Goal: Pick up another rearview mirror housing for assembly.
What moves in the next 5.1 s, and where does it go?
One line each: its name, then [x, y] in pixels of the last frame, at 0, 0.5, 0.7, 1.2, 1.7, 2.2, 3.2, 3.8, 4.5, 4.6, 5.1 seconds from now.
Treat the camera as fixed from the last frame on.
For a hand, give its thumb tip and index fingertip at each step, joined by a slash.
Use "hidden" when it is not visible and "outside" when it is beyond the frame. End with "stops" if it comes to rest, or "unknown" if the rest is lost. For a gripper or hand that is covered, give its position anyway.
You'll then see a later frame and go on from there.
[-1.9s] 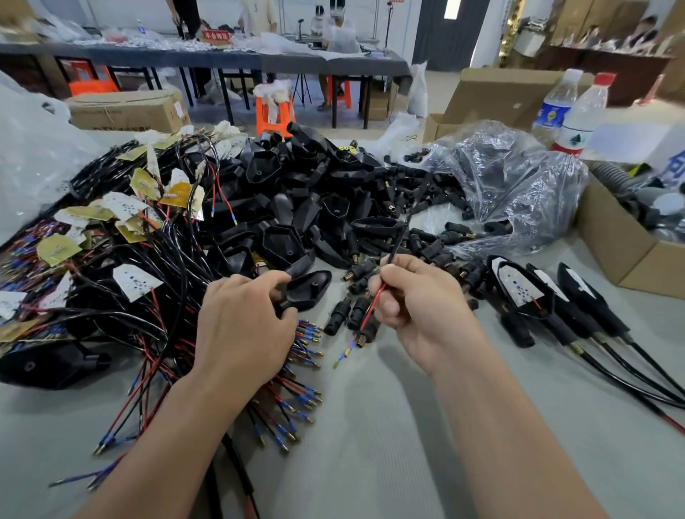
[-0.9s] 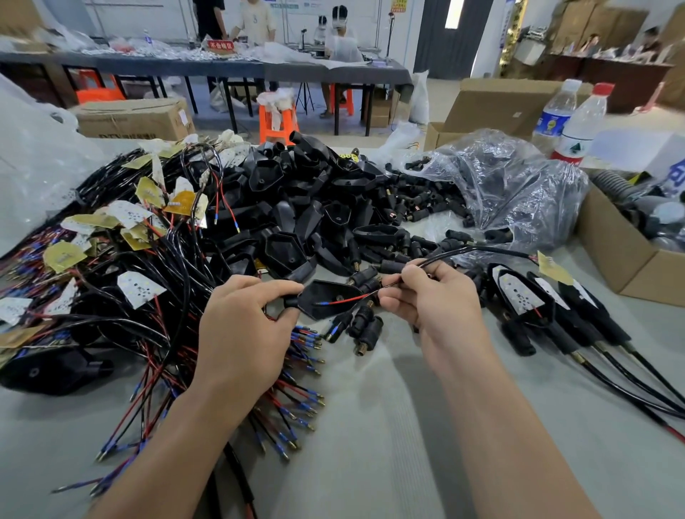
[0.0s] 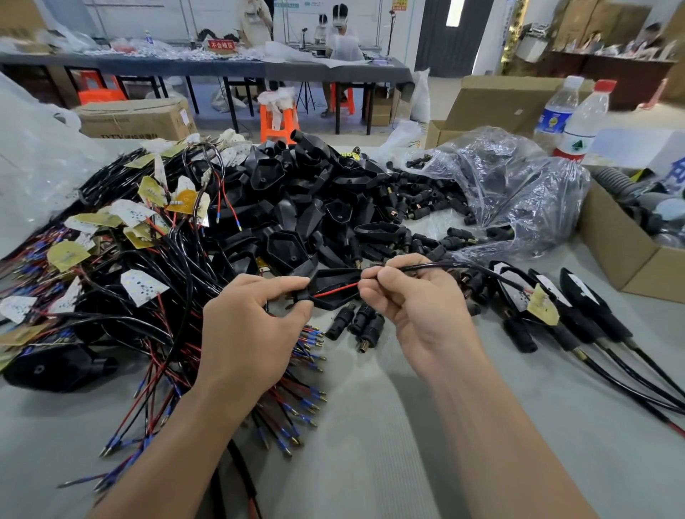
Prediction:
black pointed plastic housing: [334, 288] [342, 285] [358, 273] [358, 265] [435, 255] [438, 265] [346, 281] [337, 303] [306, 291] [289, 278] [309, 278]
black wire harness with white LED board: [437, 265] [422, 277] [414, 261] [399, 262] [373, 266] [414, 323] [389, 377] [380, 394] [380, 367] [375, 332] [362, 284]
left hand: [311, 301]/[311, 274] [311, 302]/[320, 272] [306, 294]/[304, 265] [288, 286]/[297, 270] [288, 297]/[298, 279] [314, 360]/[350, 356] [320, 288]/[324, 244] [305, 279]/[304, 276] [282, 267]/[295, 256] [262, 263]/[272, 247] [295, 293]/[293, 249]
right hand: [377, 275]/[386, 268] [343, 277]/[349, 247] [344, 290]/[357, 261] [355, 277]/[361, 250] [449, 244]/[434, 245] [440, 240]/[409, 256] [361, 265]/[340, 288] [350, 275]/[324, 309] [342, 278]/[329, 315] [340, 313]/[342, 317] [360, 284]/[349, 298]

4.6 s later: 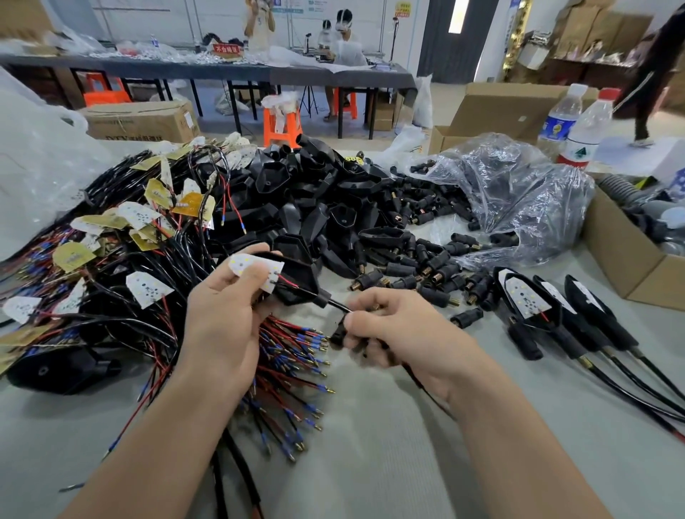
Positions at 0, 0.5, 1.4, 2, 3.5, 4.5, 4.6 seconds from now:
black pointed plastic housing: [294, 281] [314, 281] [304, 289] [301, 292] [379, 391] [422, 455] [417, 457]
black wire harness with white LED board: [380, 337] [367, 288] [375, 297] [376, 295] [364, 294] [311, 388] [311, 393]
left hand: [267, 266]/[278, 251] [300, 297]/[298, 252] [295, 310]/[307, 259] [282, 277]/[284, 264] [355, 307]/[358, 324] [297, 281]/[299, 274] [296, 288]/[295, 271]
right hand: [344, 317]/[346, 321] [365, 288]/[353, 302] [389, 303]/[406, 317] [382, 298]/[374, 294] [361, 315]/[345, 298] [382, 304]/[363, 300] [359, 318]/[347, 303]

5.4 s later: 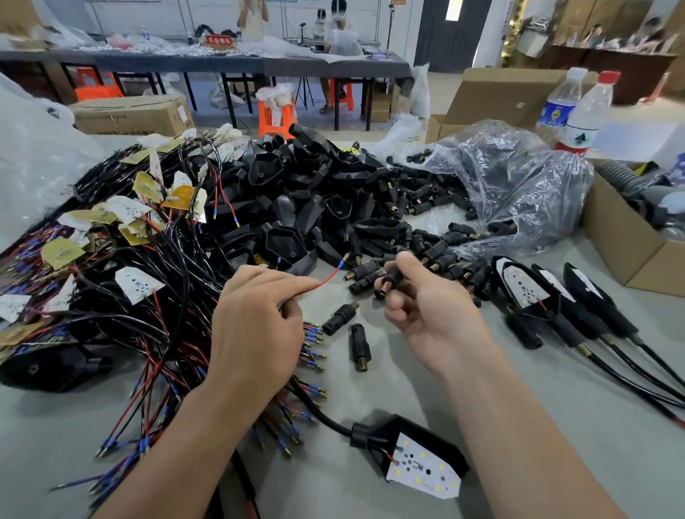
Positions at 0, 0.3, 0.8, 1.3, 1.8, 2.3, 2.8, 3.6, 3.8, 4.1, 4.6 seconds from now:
black pointed plastic housing: [413, 454] [421, 463] [419, 467] [410, 475] [412, 477] [412, 480] [411, 480] [409, 493] [413, 486] stops
black wire harness with white LED board: [303, 396] [303, 407] [304, 414] [302, 425] [307, 397] [307, 395] [323, 385] [321, 396] [352, 380] [362, 377] [356, 378]
black connector stem with brass tip: [393, 277] [371, 283] [387, 277] [352, 300] [349, 304] [340, 286] [347, 285] [342, 311] [368, 285] [374, 279] [368, 282]
left hand: [286, 302]/[313, 284] [310, 300]/[321, 290] [317, 302]/[331, 299] [329, 312]/[332, 277] [327, 313]/[331, 312] [324, 298]/[323, 286] [335, 297]/[336, 289] [308, 291]/[316, 267] [316, 288]/[321, 277] [323, 293]/[321, 287] [322, 308]/[320, 312]
right hand: [395, 258]/[386, 271] [369, 299]/[377, 277] [389, 290]/[375, 267] [355, 310]/[335, 286] [348, 315]/[341, 274] [361, 286]/[379, 240] [383, 251]/[367, 263] [355, 284]/[337, 298] [384, 268]/[364, 274] [391, 265]/[369, 265] [386, 264]/[364, 268]

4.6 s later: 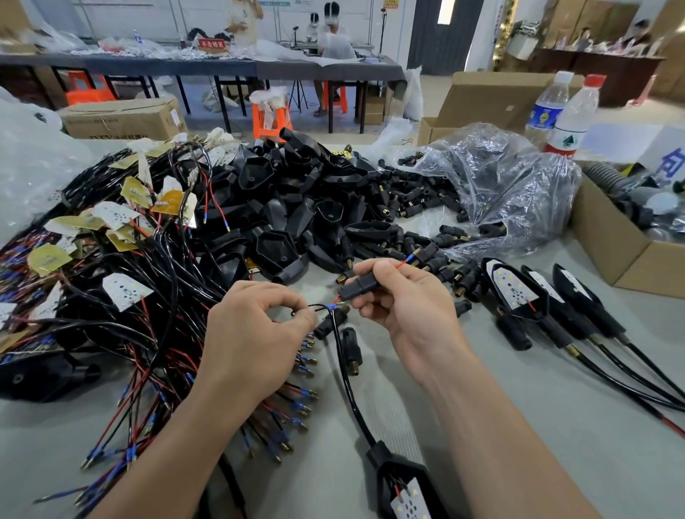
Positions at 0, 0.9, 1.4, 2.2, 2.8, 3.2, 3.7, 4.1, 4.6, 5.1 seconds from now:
black pointed plastic housing: [407, 490] [408, 492] [413, 497] [424, 506] [408, 510] [398, 513] [381, 514] [368, 515] [317, 450] [308, 410]
black wire harness with white LED board: [347, 383] [345, 385] [349, 391] [347, 393] [337, 405] [324, 407] [330, 407] [337, 410] [433, 308] [389, 269]
black connector stem with brass tip: [359, 286] [356, 289] [356, 289] [341, 299] [340, 293] [339, 294] [356, 312] [360, 319] [391, 338] [357, 308]
left hand: [312, 313]/[310, 317] [309, 309]/[307, 313] [314, 295]/[312, 289] [326, 312]/[319, 310] [328, 307]/[320, 292] [333, 306]/[328, 285] [354, 317]/[356, 347] [365, 325]/[353, 353] [376, 343]/[371, 375] [347, 318]/[352, 345]
right hand: [376, 268]/[354, 271] [370, 270]/[353, 275] [370, 268]/[352, 273] [353, 272]/[342, 283] [353, 269]/[338, 280] [345, 272]/[336, 276] [375, 264]/[364, 273] [395, 265]/[381, 277] [501, 251]/[492, 256] [371, 270]/[356, 277]

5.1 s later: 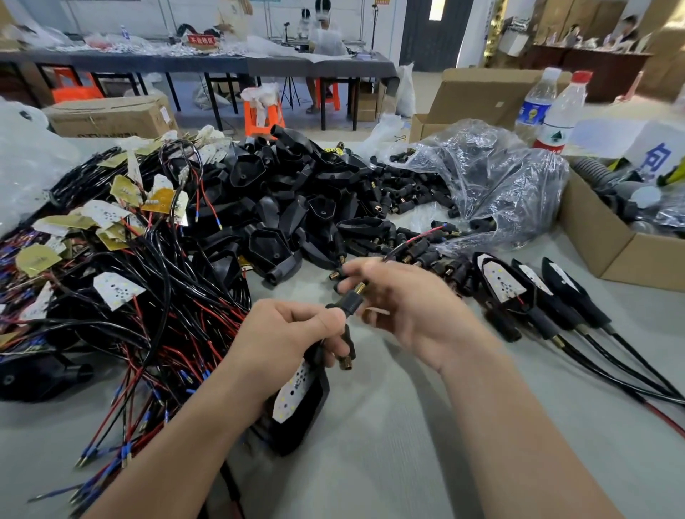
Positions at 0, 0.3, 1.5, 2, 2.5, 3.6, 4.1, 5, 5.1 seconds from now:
black pointed plastic housing: [302, 405] [309, 353] [302, 305] [310, 309] [315, 307] [315, 304] [308, 301] [303, 300] [306, 290]
black wire harness with white LED board: [380, 264] [422, 248] [415, 261] [421, 262] [432, 262] [428, 264] [425, 261] [406, 261] [415, 253]
black connector stem with brass tip: [349, 303] [372, 274] [358, 274] [366, 276] [381, 271] [377, 274] [358, 279] [341, 281] [353, 268]
left hand: [339, 313]/[345, 340] [341, 307]/[340, 296] [294, 289]/[300, 302] [286, 291]/[301, 297] [291, 282]/[322, 281] [298, 282]/[317, 290] [296, 276]/[308, 288] [291, 278]/[306, 284] [289, 280]/[311, 268]
right hand: [363, 266]/[348, 273] [383, 250]/[373, 261] [333, 288]/[337, 270] [328, 290]/[340, 279] [350, 285]/[358, 264] [344, 285]/[351, 273] [360, 283]/[357, 271] [329, 293]/[326, 274] [339, 282]/[337, 261]

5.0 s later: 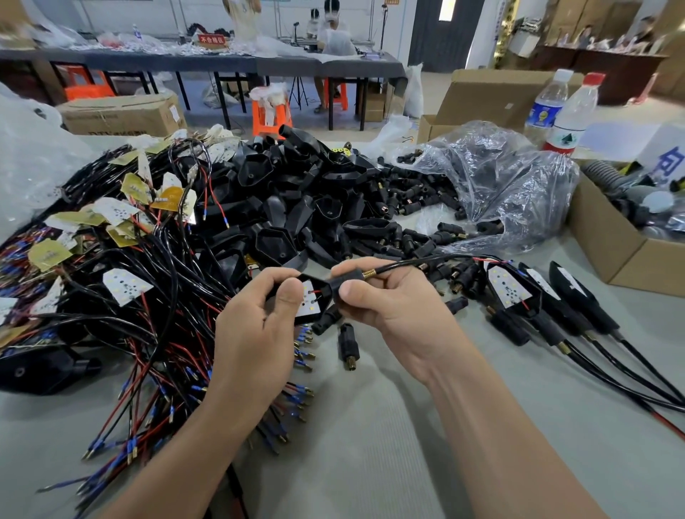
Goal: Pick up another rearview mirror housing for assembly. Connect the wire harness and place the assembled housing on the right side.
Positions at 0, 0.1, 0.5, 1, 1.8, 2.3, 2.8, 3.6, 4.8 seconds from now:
black pointed plastic housing: [308, 299] [312, 289] [323, 292] [308, 285] [504, 271] [510, 281] stops
black wire harness with white LED board: [412, 262] [421, 255] [425, 237] [403, 219] [620, 371] [614, 366] stops
black connector stem with brass tip: [347, 280] [359, 268] [372, 259] [354, 249] [469, 289] [548, 316] stops
black wire harness with white LED board: hidden hidden hidden hidden hidden hidden [240, 289] [259, 300] [306, 326]
left hand: [297, 277]/[311, 283] [295, 278]/[317, 267] [314, 297]/[322, 271] [303, 302]/[306, 268] [320, 322]/[337, 315] [274, 302]/[247, 266] [279, 323]/[294, 322] [347, 319]/[359, 316] [327, 318]/[318, 236]
right hand: [334, 292]/[331, 274] [345, 282]/[343, 261] [361, 272]/[356, 252] [363, 256]/[364, 219] [508, 293]/[518, 255] [371, 303]/[365, 280] [358, 280]/[346, 288] [350, 281]/[358, 321] [343, 357]/[308, 325]

